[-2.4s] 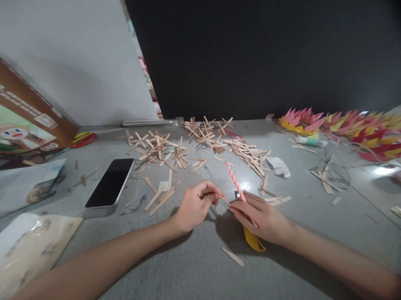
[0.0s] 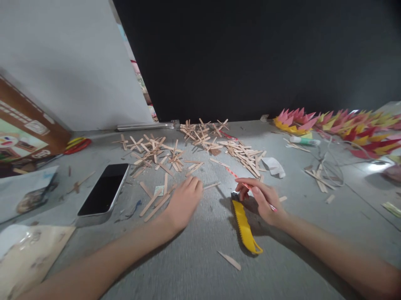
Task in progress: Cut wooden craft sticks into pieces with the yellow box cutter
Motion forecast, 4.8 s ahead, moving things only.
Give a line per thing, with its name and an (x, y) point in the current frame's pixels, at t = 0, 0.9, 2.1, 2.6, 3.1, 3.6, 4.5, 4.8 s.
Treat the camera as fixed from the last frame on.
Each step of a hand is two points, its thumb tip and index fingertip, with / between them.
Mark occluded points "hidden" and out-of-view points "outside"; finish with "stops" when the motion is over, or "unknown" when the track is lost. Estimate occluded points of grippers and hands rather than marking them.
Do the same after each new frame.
pink patterned pencil: (246, 184) (248, 208) stops
wooden craft stick: (211, 186) (213, 190) (214, 201) stops
left hand: (198, 190)/(200, 196) (211, 199)/(219, 183) (221, 216)/(222, 188) (220, 216)/(221, 184) (216, 217)/(220, 184) (216, 208)/(220, 184) (216, 215)/(220, 189) (216, 215)/(220, 189)
right hand: (252, 188)/(237, 183) (240, 206)/(229, 207) (228, 205)/(224, 205) (226, 203)/(227, 205) stops

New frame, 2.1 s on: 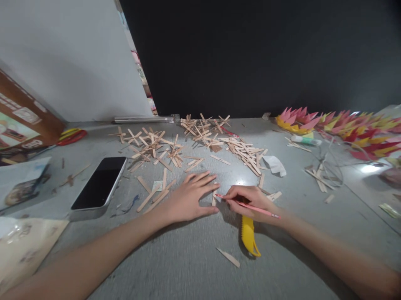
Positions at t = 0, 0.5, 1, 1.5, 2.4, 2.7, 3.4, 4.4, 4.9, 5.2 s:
left hand: (221, 213)/(223, 185) (220, 213)/(221, 181) (216, 214)/(220, 181) (216, 205)/(220, 181) (216, 212)/(220, 186) (216, 212)/(220, 186) (215, 211)/(220, 186) (216, 211)/(221, 187) (215, 211)/(220, 186) (212, 198)/(220, 187)
right hand: (229, 203)/(224, 202) (226, 200)/(227, 203) (226, 200)/(228, 203) (226, 201)/(229, 204) stops

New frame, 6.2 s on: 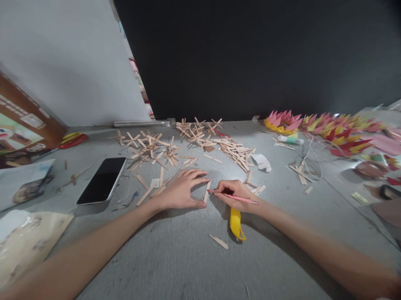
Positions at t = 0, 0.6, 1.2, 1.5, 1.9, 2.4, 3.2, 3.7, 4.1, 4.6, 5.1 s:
right hand: (215, 196)/(221, 199) (215, 196)/(222, 200) (215, 195)/(221, 199) (215, 196)/(221, 200) (215, 196)/(221, 200) (214, 197)/(220, 201) (220, 192)/(215, 190) (217, 199)/(219, 201) stops

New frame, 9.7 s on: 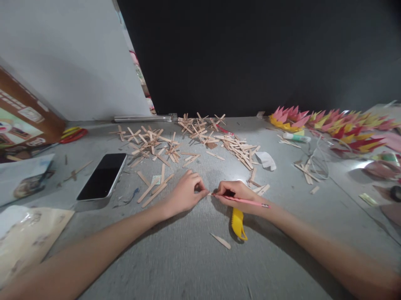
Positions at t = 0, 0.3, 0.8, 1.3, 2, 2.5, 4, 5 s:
pink patterned pencil: (241, 201) (253, 193) (252, 177) (249, 181) stops
yellow box cutter: (237, 219) (237, 219) (237, 219) (237, 213) (250, 176) (232, 177) stops
wooden craft stick: (211, 194) (212, 203) (208, 206) (208, 191) (209, 192) (212, 196) (212, 196) (219, 171)
left hand: (209, 191)/(203, 193) (205, 188)/(204, 194) (217, 213)/(208, 194) (206, 194)/(213, 187) (203, 184)/(204, 176) (205, 189)/(201, 191) (205, 189)/(200, 193) (191, 173)/(191, 169)
right hand: (216, 199)/(222, 200) (224, 184)/(228, 187) (242, 168)/(234, 162) (240, 207)/(230, 199) (240, 185)/(236, 185) (224, 151)/(237, 174) (221, 162)/(230, 183) (220, 170)/(220, 186)

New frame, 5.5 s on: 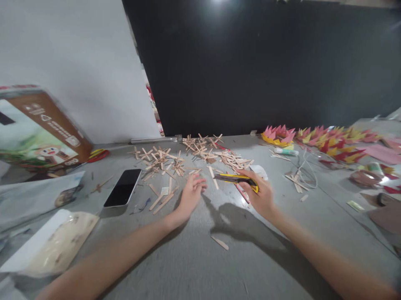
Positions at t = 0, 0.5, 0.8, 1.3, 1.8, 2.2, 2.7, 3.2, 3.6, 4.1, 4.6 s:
yellow box cutter: (238, 179) (234, 188) (240, 183) (242, 176) (238, 180) (230, 187) (227, 189) (226, 188) (226, 192) stops
left hand: (201, 184)/(200, 175) (214, 188)/(211, 176) (207, 190)/(209, 186) (214, 184)/(211, 188) (214, 184)/(218, 181) (218, 179)/(212, 175) (216, 178)/(209, 175) (216, 178)/(209, 174) (219, 182)/(215, 175) stops
right hand: (240, 181)/(236, 174) (237, 191)/(235, 185) (243, 185)/(242, 180) (243, 180)/(245, 179) (242, 183)/(241, 177) (235, 197)/(229, 181) (233, 198)/(226, 184) (233, 198)/(226, 183) (230, 203)/(224, 187) stops

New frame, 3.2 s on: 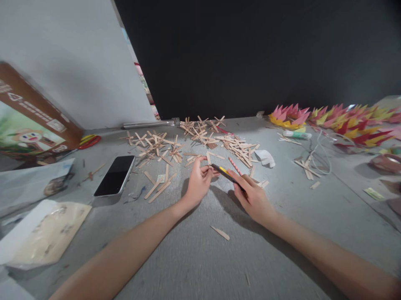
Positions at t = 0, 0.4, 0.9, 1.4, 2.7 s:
left hand: (216, 165)/(209, 160) (219, 169)/(215, 161) (219, 172)/(216, 162) (218, 171)/(215, 162) (216, 169)/(210, 170)

